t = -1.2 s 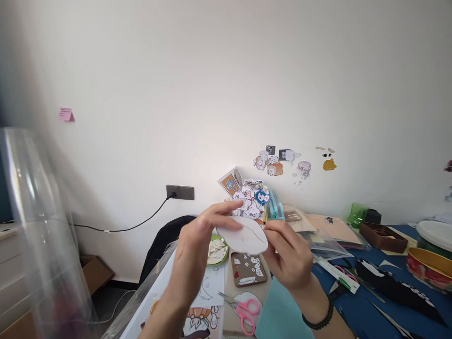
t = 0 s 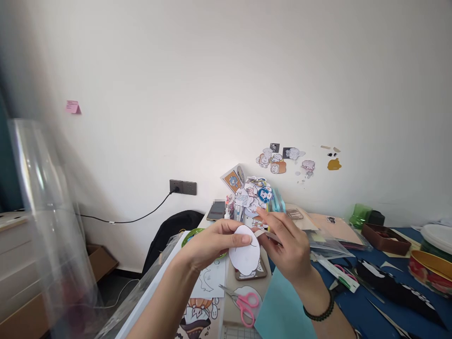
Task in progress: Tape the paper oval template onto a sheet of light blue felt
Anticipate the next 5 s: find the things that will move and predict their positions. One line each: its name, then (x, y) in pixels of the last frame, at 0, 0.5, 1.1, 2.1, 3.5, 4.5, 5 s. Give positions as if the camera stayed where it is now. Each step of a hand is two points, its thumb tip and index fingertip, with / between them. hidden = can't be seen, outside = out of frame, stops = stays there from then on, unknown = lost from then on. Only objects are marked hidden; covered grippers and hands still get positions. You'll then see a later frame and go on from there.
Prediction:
white paper oval template: (244, 250) (225, 217) (214, 215) (237, 226) (241, 233) (199, 208) (210, 214)
thin roll of white tape: hidden hidden hidden (230, 209) (232, 212) (195, 222) (218, 215)
pink-handled scissors: (242, 301) (242, 301) (236, 295) (280, 247) (287, 243) (251, 298) (247, 297)
left hand: (254, 242)/(255, 250) (231, 204)/(239, 204) (218, 203)/(224, 202) (244, 220)/(244, 225) (250, 225)/(251, 230) (202, 197)/(205, 199) (214, 203)/(218, 204)
right hand: (260, 228)/(257, 212) (259, 237)/(257, 240) (256, 326)/(247, 307) (268, 262)/(266, 259) (275, 257)/(269, 251) (265, 297)/(254, 296) (239, 271)/(242, 270)

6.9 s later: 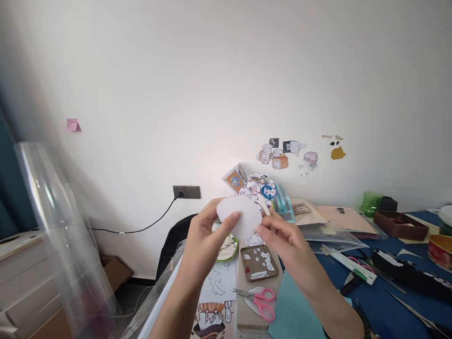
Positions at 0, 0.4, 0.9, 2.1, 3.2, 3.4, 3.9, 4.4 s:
white paper oval template: (239, 217) (238, 215) (237, 212) (252, 219) (244, 211) (242, 214) (244, 213) (246, 223)
thin roll of white tape: (258, 212) (262, 219) (288, 255) (260, 261) (271, 281) (284, 271) (279, 270) (274, 262)
left hand: (239, 210)/(241, 208) (239, 208)/(247, 207) (239, 209)/(243, 207) (246, 214)/(254, 228) (240, 207)/(242, 227) (231, 204)/(236, 222) (236, 207)/(246, 224) (216, 206)/(249, 210)
right hand: (258, 224)/(259, 239) (277, 211)/(267, 201) (286, 227)/(283, 228) (255, 220)/(255, 233) (248, 230)/(248, 224) (249, 230)/(251, 239) (250, 227)/(254, 237) (264, 223)/(261, 224)

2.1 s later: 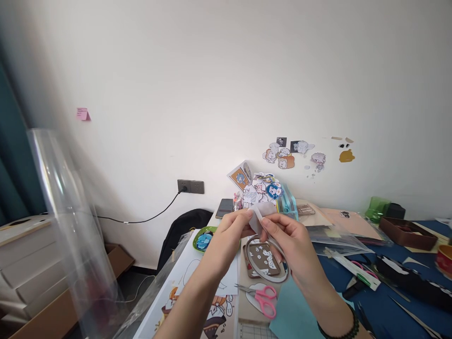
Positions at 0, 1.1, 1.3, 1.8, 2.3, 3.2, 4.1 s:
white paper oval template: (260, 216) (251, 207) (249, 210) (252, 210) (255, 220) (252, 234) (228, 210)
thin roll of white tape: (266, 258) (277, 278) (291, 269) (285, 268) (281, 260) (274, 244) hidden
left hand: (254, 210)/(262, 225) (248, 203)/(249, 223) (239, 200)/(242, 218) (244, 202)/(253, 220) (227, 199)/(260, 206) (259, 214)/(264, 222) (228, 195)/(231, 198)
right hand: (263, 217)/(262, 230) (255, 226)/(254, 221) (257, 227)/(258, 235) (257, 223)/(260, 234) (271, 221)/(268, 222) (274, 228)/(272, 200) (276, 308)/(265, 293)

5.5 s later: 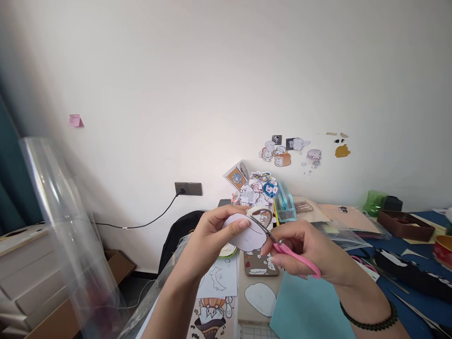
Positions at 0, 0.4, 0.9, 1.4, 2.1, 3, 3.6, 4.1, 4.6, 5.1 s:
white paper oval template: (245, 232) (245, 231) (239, 234) (204, 211) (204, 213) (210, 215) (260, 240) (247, 209) stops
thin roll of white tape: (261, 221) (260, 223) (240, 251) (210, 229) (209, 222) (215, 224) (248, 216) (272, 211) (268, 217) (255, 225)
pink-handled scissors: (280, 247) (280, 247) (286, 234) (265, 272) (256, 293) stops
left hand: (249, 219)/(253, 220) (249, 218)/(254, 221) (246, 217)/(245, 222) (205, 196)/(208, 197) (206, 195)/(209, 199) (215, 196)/(220, 201) (270, 230)/(278, 236) (235, 219)/(257, 220) (240, 209)/(244, 202) (242, 206)/(251, 204)
right hand: (271, 266)/(266, 262) (269, 264)/(264, 262) (273, 247)/(269, 242) (270, 274)/(272, 277) (274, 295)/(262, 295) (260, 298)/(261, 295) (263, 209)/(255, 211) (261, 220)/(277, 222) (257, 222)/(264, 223) (274, 204)/(266, 208)

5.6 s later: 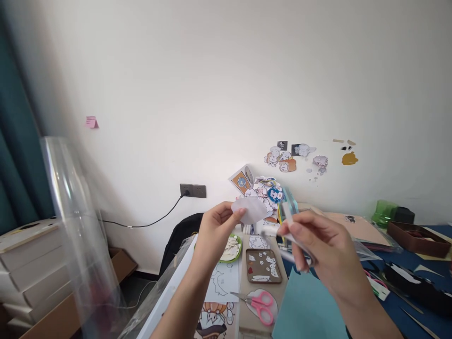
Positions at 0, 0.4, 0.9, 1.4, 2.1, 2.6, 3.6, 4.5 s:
white paper oval template: (249, 209) (261, 215) (259, 215) (261, 214) (262, 214) (256, 210) (261, 211) (261, 244)
thin roll of white tape: (295, 250) (264, 262) (266, 261) (267, 260) (267, 262) (268, 261) (266, 254) hidden
left hand: (246, 209)/(246, 213) (257, 218)/(267, 227) (251, 216)/(263, 221) (252, 219)/(264, 220) (255, 213)/(260, 230) (248, 208)/(252, 218) (252, 214)/(259, 221) (265, 235)/(262, 239)
right hand: (286, 223)/(282, 227) (258, 223)/(254, 234) (258, 223)/(255, 233) (258, 223)/(254, 233) (257, 224)/(252, 231) (256, 224)/(252, 228) (257, 222)/(256, 235) (271, 230)/(271, 209)

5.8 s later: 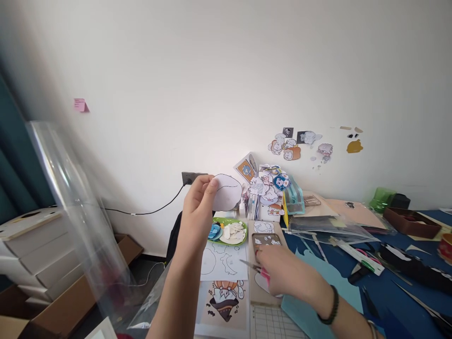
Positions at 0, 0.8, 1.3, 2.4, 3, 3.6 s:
white paper oval template: (225, 192) (273, 220) (277, 224) (287, 237) (263, 218) (221, 206)
thin roll of white tape: hidden (267, 197) (269, 197) hidden (270, 194) (224, 184)
pink-handled scissors: (261, 271) (311, 233) (309, 239) (324, 232) (344, 205) (265, 283)
left hand: (218, 179)/(220, 186) (269, 205)/(268, 212) (275, 209)/(274, 219) (285, 214)/(281, 226) (264, 200)/(262, 208) (218, 187)/(220, 196)
right hand: (281, 281)/(272, 279) (301, 244)/(300, 250) (299, 253)/(298, 258) (314, 249)/(296, 231) (315, 209)/(319, 212) (281, 293)/(274, 285)

